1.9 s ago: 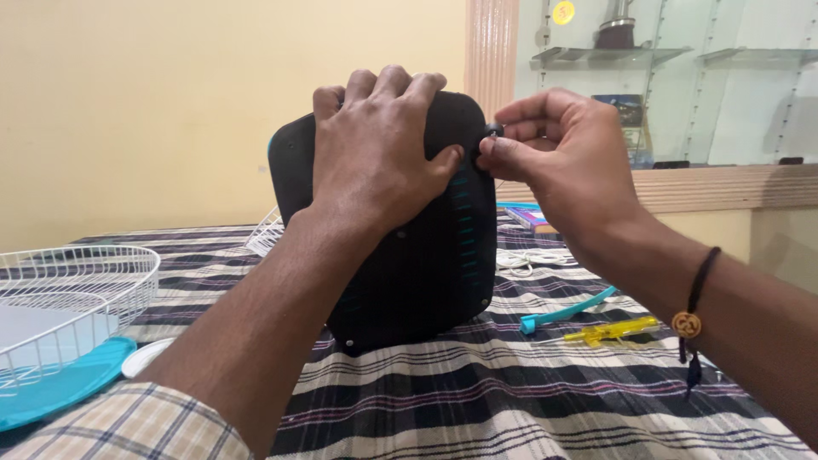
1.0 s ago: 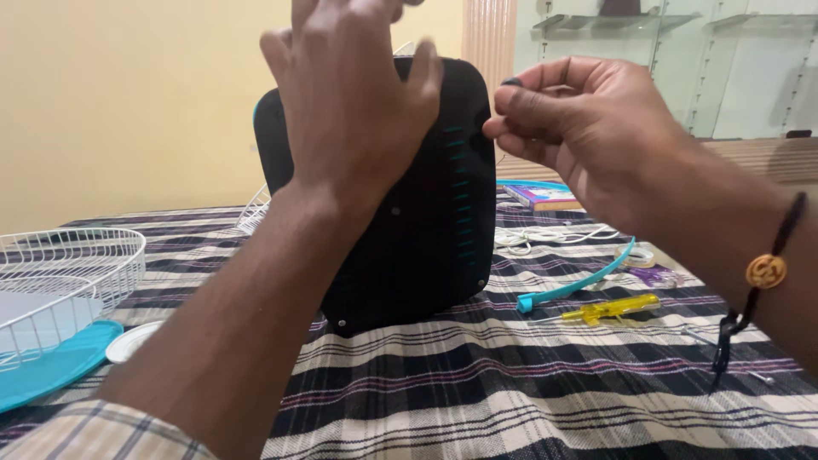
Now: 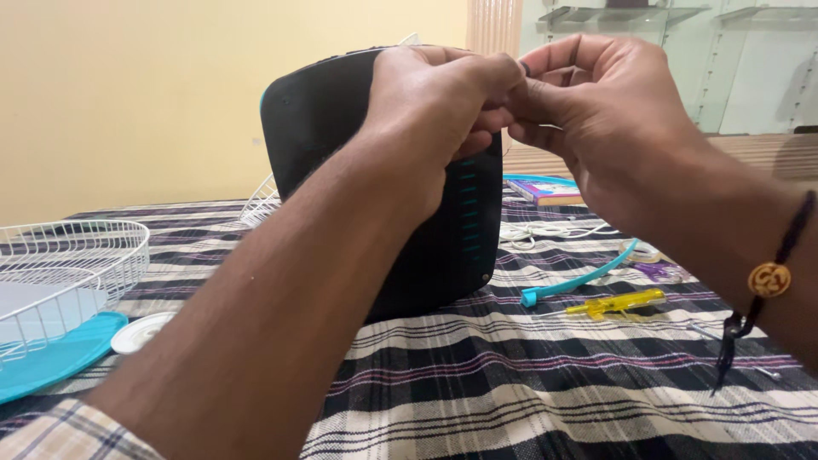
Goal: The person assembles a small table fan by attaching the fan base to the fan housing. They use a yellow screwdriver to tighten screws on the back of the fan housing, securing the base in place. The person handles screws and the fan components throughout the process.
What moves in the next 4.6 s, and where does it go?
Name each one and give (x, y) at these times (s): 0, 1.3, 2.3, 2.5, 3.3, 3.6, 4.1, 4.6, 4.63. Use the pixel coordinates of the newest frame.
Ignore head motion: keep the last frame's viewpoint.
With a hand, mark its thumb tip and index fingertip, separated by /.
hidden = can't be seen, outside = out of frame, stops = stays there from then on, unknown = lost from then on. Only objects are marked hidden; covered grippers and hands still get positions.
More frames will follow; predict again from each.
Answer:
small black rubber foot: (523, 68) (520, 95) (635, 255) (642, 302) (657, 268) (660, 280) (666, 299) stops
small silver screw: hidden (504, 80) hidden hidden hidden hidden hidden (674, 233) (675, 231)
left hand: (512, 75)/(507, 84) (488, 76)/(476, 54) (588, 250)/(579, 236) (586, 267)/(578, 248) (619, 278)/(611, 254) (611, 285)/(607, 260) (610, 283)/(601, 255) (646, 237)/(622, 210) (648, 236)/(623, 209)
right hand: (513, 80)/(516, 75) (544, 85)/(520, 91) (645, 253)/(642, 255) (652, 307)/(626, 290) (659, 266)/(649, 274) (658, 284)/(646, 284) (667, 300)/(659, 288) (683, 244)/(669, 235) (681, 244)/(669, 235)

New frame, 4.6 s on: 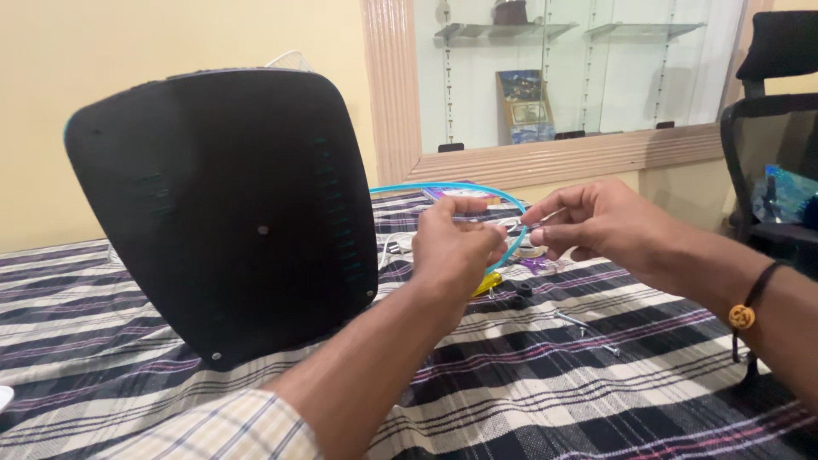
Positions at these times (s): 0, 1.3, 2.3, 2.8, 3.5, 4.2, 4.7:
yellow screwdriver: (486, 285) (486, 285) (486, 285) (482, 285) (493, 240) (469, 212) (413, 215)
small silver screw: (520, 227) (549, 285) (510, 295) (491, 300) stops
left hand: (503, 234)/(485, 210) (488, 251)/(476, 233) (439, 235)/(444, 211) (473, 296)/(461, 266) (470, 250)/(463, 216) (391, 258)/(385, 224) (250, 242)/(221, 243)
right hand: (533, 238)/(526, 230) (554, 281)/(558, 289) (511, 268)/(509, 270) (507, 259)/(510, 267) (502, 246)/(492, 221) (493, 211)/(487, 229) (457, 212)/(454, 232)

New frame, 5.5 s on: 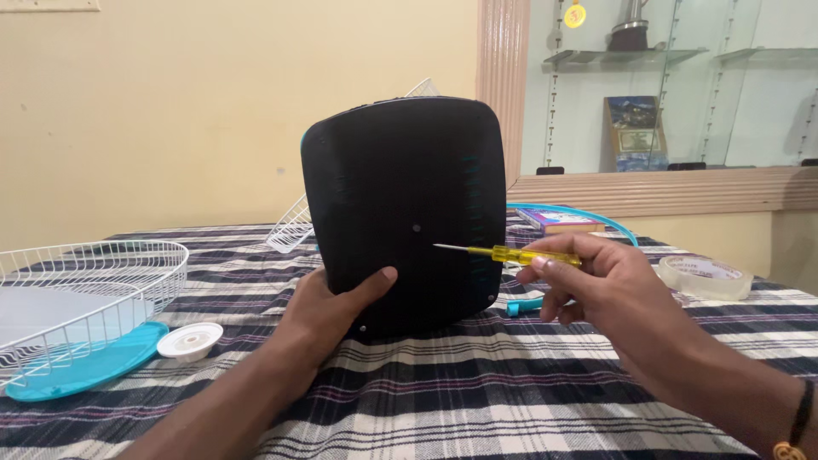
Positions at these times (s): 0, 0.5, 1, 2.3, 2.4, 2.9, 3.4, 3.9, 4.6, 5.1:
table fan with black base: (406, 217) (426, 216) (429, 161) (420, 140) (421, 138) (422, 137) (422, 139) (423, 138) (426, 141) (433, 140)
yellow screwdriver: (516, 256) (514, 263) (519, 263) (433, 222) (426, 214) (424, 236) (423, 236) (420, 238) (404, 236) (426, 228)
left hand: (392, 272)/(369, 294) (394, 251)/(381, 266) (384, 191)/(385, 222) (345, 196)/(382, 221) (344, 195)/(381, 221) (342, 191)/(382, 219) (344, 194)/(378, 222) (346, 192)/(377, 225) (348, 195)/(384, 221) (353, 192)/(383, 226)
right hand: (541, 257)/(527, 264) (534, 262)/(521, 262) (533, 273)/(526, 268) (439, 227)/(440, 218) (426, 215)/(428, 204) (425, 243)/(429, 225) (425, 250)/(427, 226) (421, 253)/(421, 232) (408, 256)/(408, 234) (432, 231)/(428, 221)

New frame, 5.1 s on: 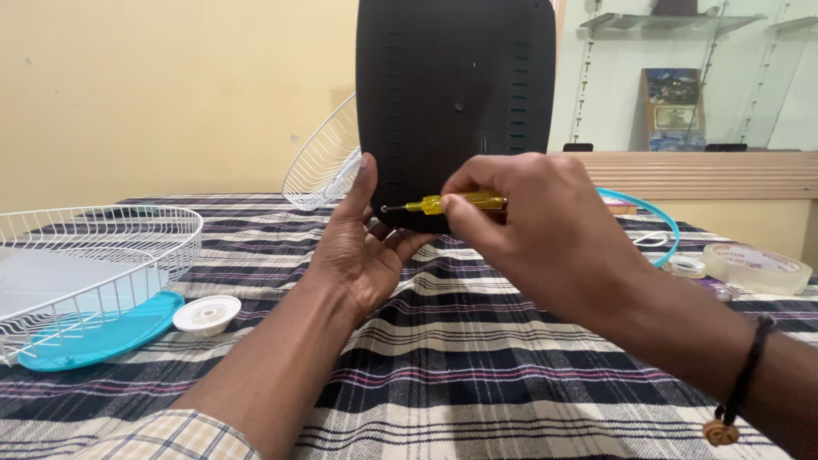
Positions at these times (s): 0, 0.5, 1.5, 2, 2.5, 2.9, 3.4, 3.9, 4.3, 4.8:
table fan with black base: (455, 106) (458, 110) (458, 107) (457, 106) (458, 108) (458, 107) (456, 108) (460, 113) (465, 115) (468, 118)
yellow screwdriver: (445, 203) (451, 198) (453, 200) (450, 201) (449, 199) (447, 201) (432, 214) (444, 219) (455, 216) (449, 212)
left hand: (366, 162)/(396, 201) (366, 162)/(397, 197) (367, 160)/(394, 195) (369, 160)/(389, 201) (369, 160)/(394, 196) (371, 162)/(390, 202) (369, 164)/(395, 196) (375, 171)/(395, 210) (380, 172)/(398, 209) (383, 176)/(415, 207)
right hand: (453, 206)/(448, 195) (459, 188)/(453, 213) (461, 187)/(462, 203) (456, 189)/(460, 197) (461, 190)/(459, 196) (458, 196)/(457, 199) (432, 230)/(444, 227) (448, 202)/(463, 225) (460, 183)/(461, 229) (459, 199)/(474, 212)

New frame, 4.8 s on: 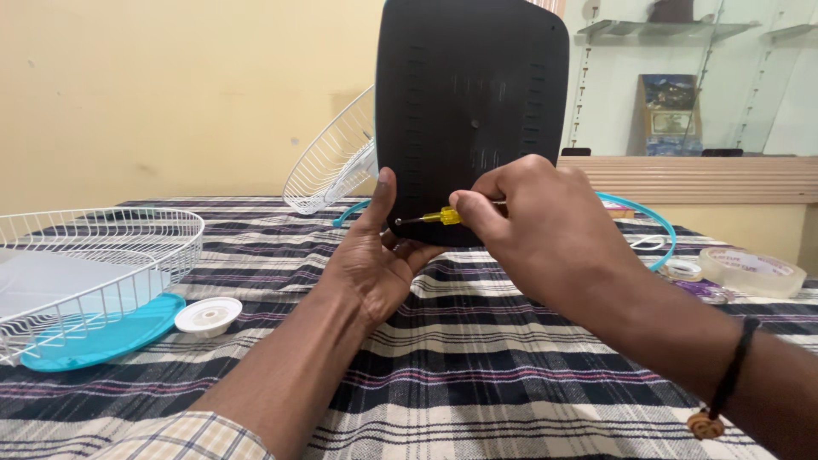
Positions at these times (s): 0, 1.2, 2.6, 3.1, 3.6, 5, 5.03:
yellow screwdriver: (451, 215) (449, 214) (444, 217) (441, 219) (465, 228) (469, 215) (464, 216)
right hand: (462, 202)/(476, 215) (444, 199)/(458, 203) (431, 221)/(443, 219) (452, 218)/(465, 229) (463, 209)/(468, 242) (473, 227)/(482, 223) (476, 221)/(483, 223)

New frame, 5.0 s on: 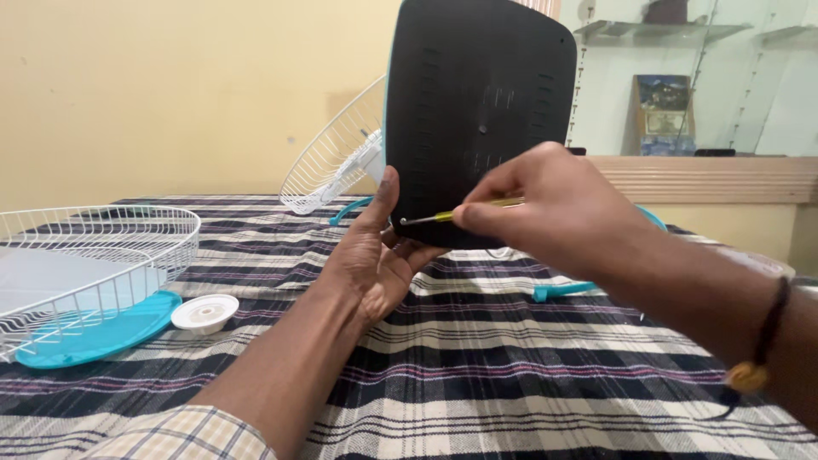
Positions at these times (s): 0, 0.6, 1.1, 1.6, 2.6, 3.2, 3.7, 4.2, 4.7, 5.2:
table fan with black base: (478, 125) (478, 117) (478, 117) (481, 118) (483, 117) (481, 114) (469, 97) stops
yellow screwdriver: (458, 213) (469, 219) (470, 217) (471, 222) (456, 207) (475, 166) (461, 181) (461, 189) stops
left hand: (385, 172)/(418, 206) (379, 174)/(416, 190) (381, 175)/(410, 196) (383, 175)/(414, 194) (385, 175)/(418, 199) (375, 165)/(415, 183) (369, 156)/(397, 164) (377, 155)/(401, 177) stops
right hand: (469, 219)/(476, 221) (472, 204)/(486, 244) (476, 201)/(466, 244) (474, 200)/(467, 244) (465, 197)/(473, 208) (497, 174)/(496, 174) (471, 173)/(464, 190) (473, 171)/(471, 215) (467, 173)/(465, 216) (464, 173)/(459, 212)

